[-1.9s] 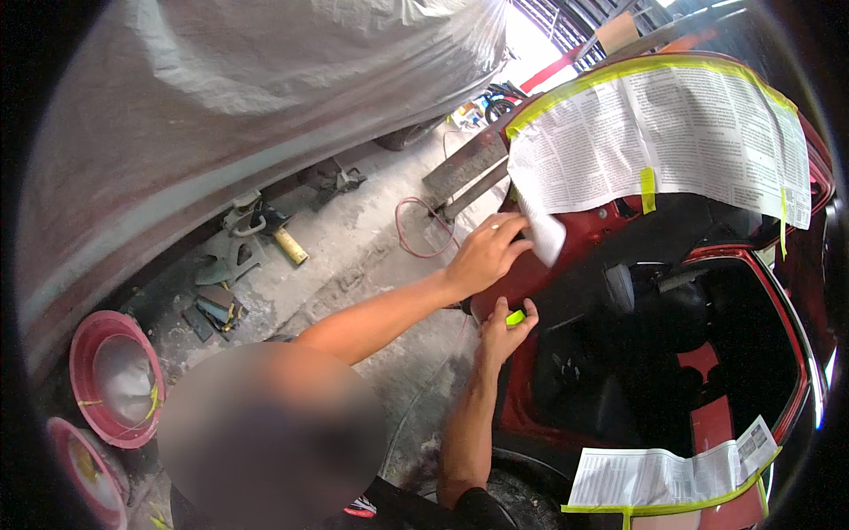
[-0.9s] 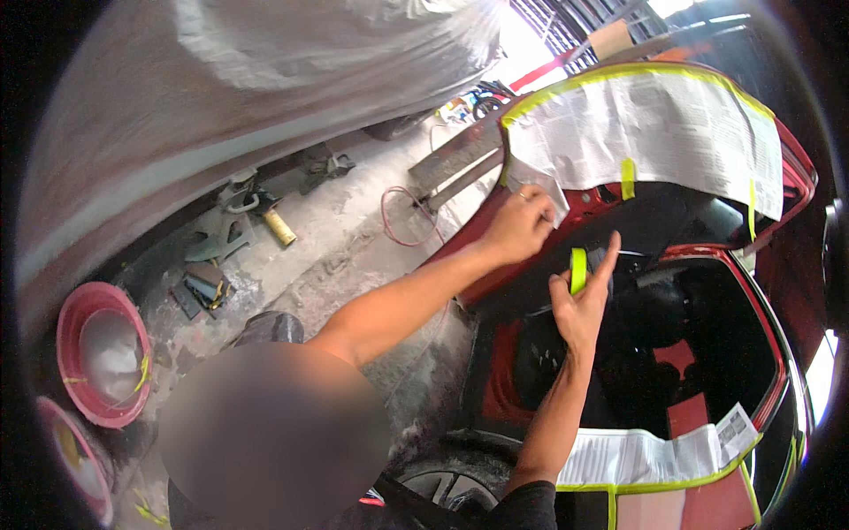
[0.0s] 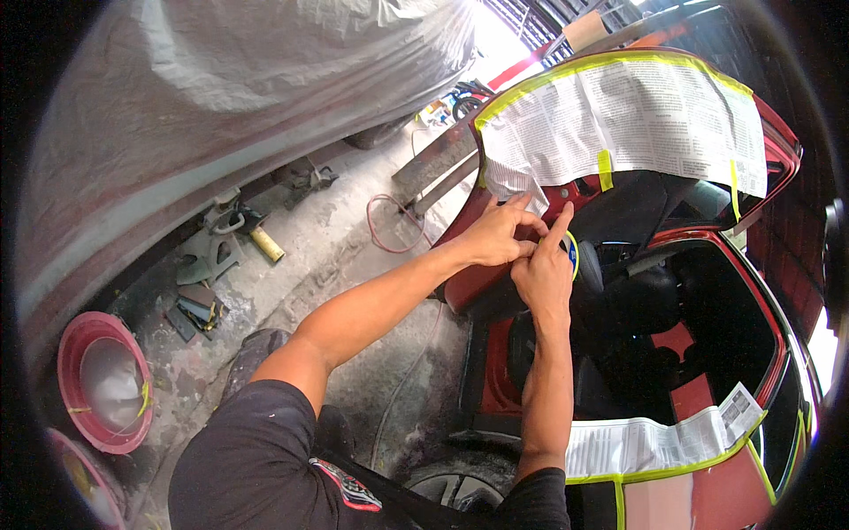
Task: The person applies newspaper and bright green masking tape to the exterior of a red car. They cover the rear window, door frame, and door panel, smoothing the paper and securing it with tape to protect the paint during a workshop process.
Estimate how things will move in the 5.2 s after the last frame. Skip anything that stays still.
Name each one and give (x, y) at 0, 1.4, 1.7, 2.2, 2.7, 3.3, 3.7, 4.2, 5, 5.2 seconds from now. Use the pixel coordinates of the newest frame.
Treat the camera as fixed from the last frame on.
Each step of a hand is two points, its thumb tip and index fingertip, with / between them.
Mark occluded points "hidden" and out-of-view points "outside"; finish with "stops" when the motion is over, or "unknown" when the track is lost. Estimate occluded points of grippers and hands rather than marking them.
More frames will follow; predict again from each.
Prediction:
roll of bright green masking tape: (566, 256) (535, 241) (564, 249) (574, 237) (581, 267) (587, 303) (737, 263) (716, 234) (719, 205) (730, 227)
newspaper sheet edged with green tape: (616, 119) (618, 115) (619, 115) (620, 116) (626, 105) (627, 99) (623, 95) (606, 96) (644, 116) (675, 134)
left hand: (537, 254)/(544, 236) (523, 204)/(519, 202) (525, 194)/(516, 193) (528, 183)/(514, 180) (558, 213)/(537, 184) (555, 232)/(539, 182) (672, 127)/(711, 119) (685, 144)/(706, 138) (717, 178)/(736, 156) (746, 193)/(751, 167)
right hand: (528, 253)/(573, 208) (524, 245)/(561, 206) (562, 245)/(572, 226) (569, 221)/(576, 233) (571, 217)/(573, 226) (592, 295)/(602, 291) (744, 222)/(714, 215) (718, 178)/(700, 181) (711, 197)/(742, 207) (723, 228)/(769, 234)

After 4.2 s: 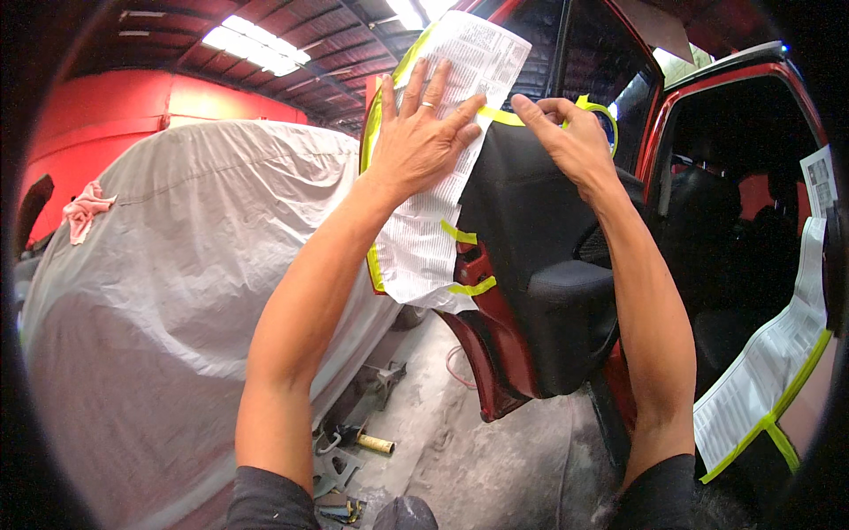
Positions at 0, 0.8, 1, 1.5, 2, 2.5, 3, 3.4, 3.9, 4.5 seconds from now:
roll of bright green masking tape: (594, 129) (571, 106) (571, 115) (576, 137) (559, 79) (632, 72) (562, 52) (544, 42) (541, 50) (571, 72)
newspaper sheet edged with green tape: (427, 172) (428, 168) (428, 161) (412, 162) (412, 162) (433, 155) (437, 166) stops
left hand: (476, 131)/(483, 99) (512, 110)/(504, 68) (519, 85)/(507, 57) (504, 115)/(500, 106) (448, 54)/(450, 55) (470, 47)/outside (488, 78)/(435, 14) (485, 77)/(437, 22) (494, 59)/(437, 34) (486, 58)/(457, 38)
right hand: (518, 106)/(536, 120) (552, 117)/(588, 70) (565, 129)/(604, 49) (540, 135)/(549, 110) (532, 62)/(542, 51) (593, 47)/(592, 50) (517, 62)/(521, 60) (485, 60)/(503, 49) (490, 53)/(516, 51) (510, 43)/(525, 47)

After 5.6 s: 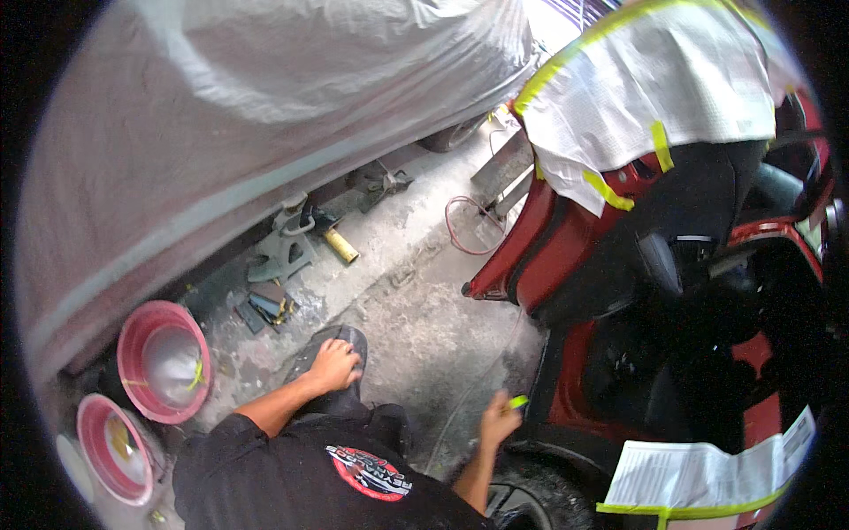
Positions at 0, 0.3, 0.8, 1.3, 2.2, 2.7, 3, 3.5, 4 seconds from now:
roll of bright green masking tape: (516, 403) (433, 431) (403, 445) (475, 512) hidden hidden hidden hidden hidden
left hand: (360, 372)/(357, 357) (361, 378)/(362, 340) (339, 377)/(342, 337) (358, 413)/(357, 391) unknown
right hand: (502, 394)/(497, 410) (411, 428)/(417, 434) (375, 441)/(379, 438) (369, 503)/(372, 498) unknown

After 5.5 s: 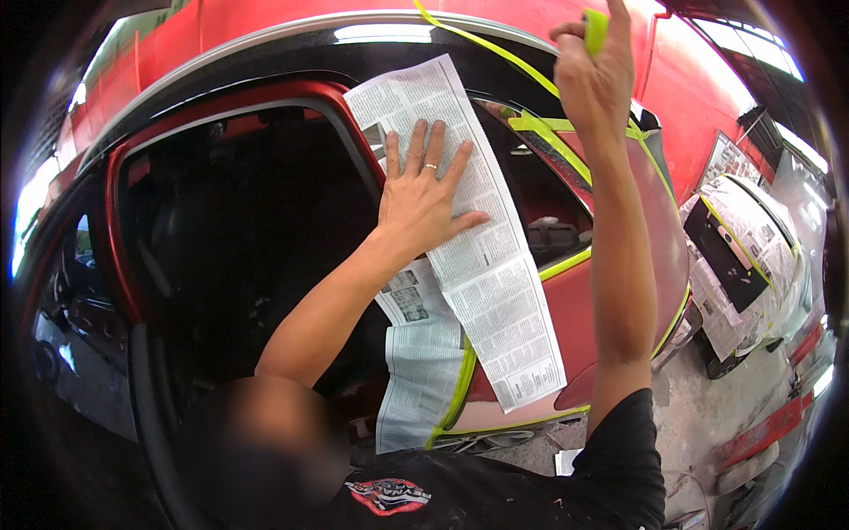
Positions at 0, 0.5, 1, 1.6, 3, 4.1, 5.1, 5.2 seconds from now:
roll of bright green masking tape: (593, 34) (562, 259) (545, 217) (552, 96) (542, 192) (484, 106) (487, 93) (490, 90)
long folded newspaper sheet: hidden (446, 155) (404, 228) (423, 196) (457, 183) (451, 178) (450, 191) (450, 191)
right hand: (558, 35)/outside (503, 260)/(518, 238) (508, 229)/(501, 197) (503, 105)/(495, 88) (475, 197)/(482, 174) (461, 117)/(500, 81) (490, 102)/(512, 86) (493, 99)/(518, 81)

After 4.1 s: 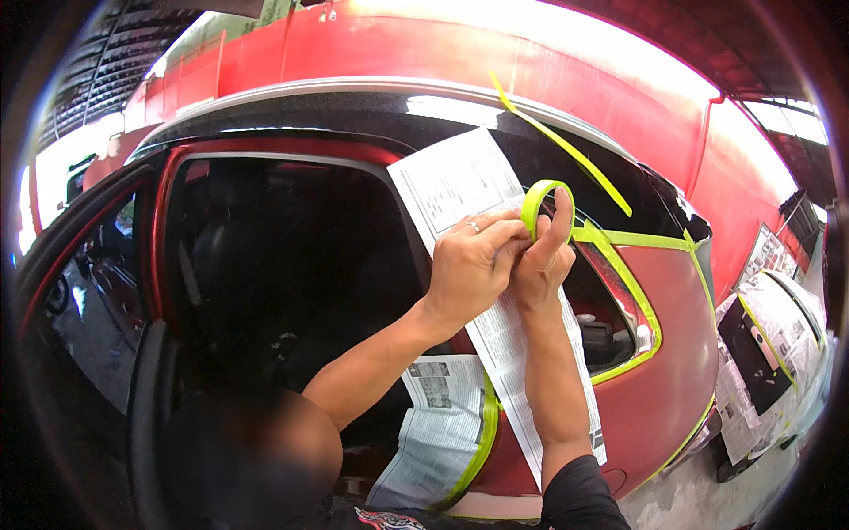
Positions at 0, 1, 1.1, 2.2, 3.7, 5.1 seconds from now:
roll of bright green masking tape: (547, 212) (551, 198) (554, 195) (552, 217) (618, 436) (599, 421)
long folded newspaper sheet: (501, 285) (496, 291) (495, 290) (500, 293) (521, 343) (525, 339)
left hand: (517, 241)/(519, 222) (492, 116)/(479, 122) (493, 118)/(481, 127) (499, 165)/(501, 131) (538, 304)/(538, 223) (554, 413)/(582, 334)
right hand: (521, 219)/(567, 189) (553, 208)/(577, 193) (556, 205)/(583, 189) (565, 207)/(575, 190) (620, 430)/(633, 407) (598, 415)/(596, 393)

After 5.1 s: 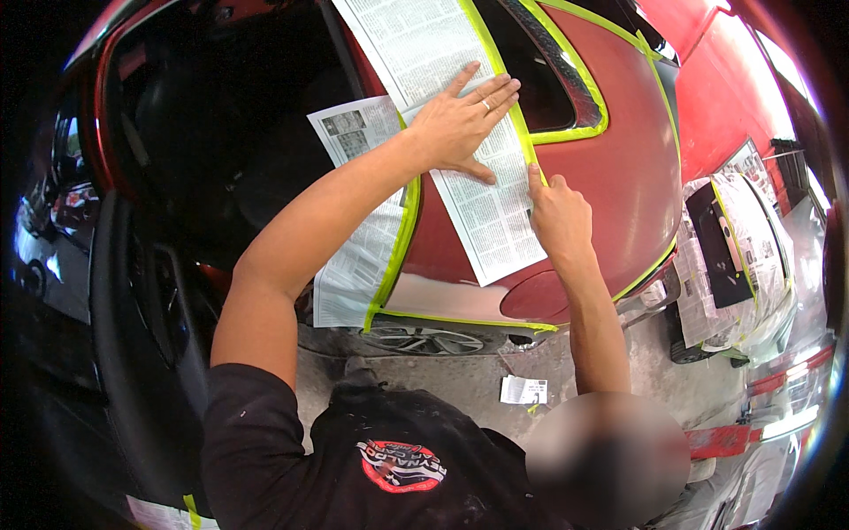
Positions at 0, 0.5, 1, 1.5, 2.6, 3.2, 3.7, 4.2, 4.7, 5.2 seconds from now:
roll of bright green masking tape: (541, 201) (542, 208) (560, 292) (556, 284) (618, 359) (624, 419) (461, 405) (396, 390) (365, 381) (267, 422)
long folded newspaper sheet: (448, 95) (444, 96) (460, 121) (454, 112) (484, 122) (361, 62) (250, 428) (290, 420) (370, 485) (333, 520)
left hand: (488, 182)/(513, 96) (508, 221)/(532, 159) (507, 218)/(531, 156) (517, 231)/(543, 204) (606, 314)/(597, 303) (542, 465)/(557, 434) (264, 394)/(259, 384) (358, 390)/(352, 390) (325, 466)/(314, 460) (310, 480)/(271, 484)
right hand: (539, 192)/(537, 169) (539, 203)/(548, 166) (556, 292)/(557, 267) (551, 283)/(551, 261) (614, 352)/(638, 323) (593, 426)/(632, 411) (297, 399)/(289, 376) (375, 387)/(369, 381) (347, 372)/(345, 372) (290, 464)/(270, 443)

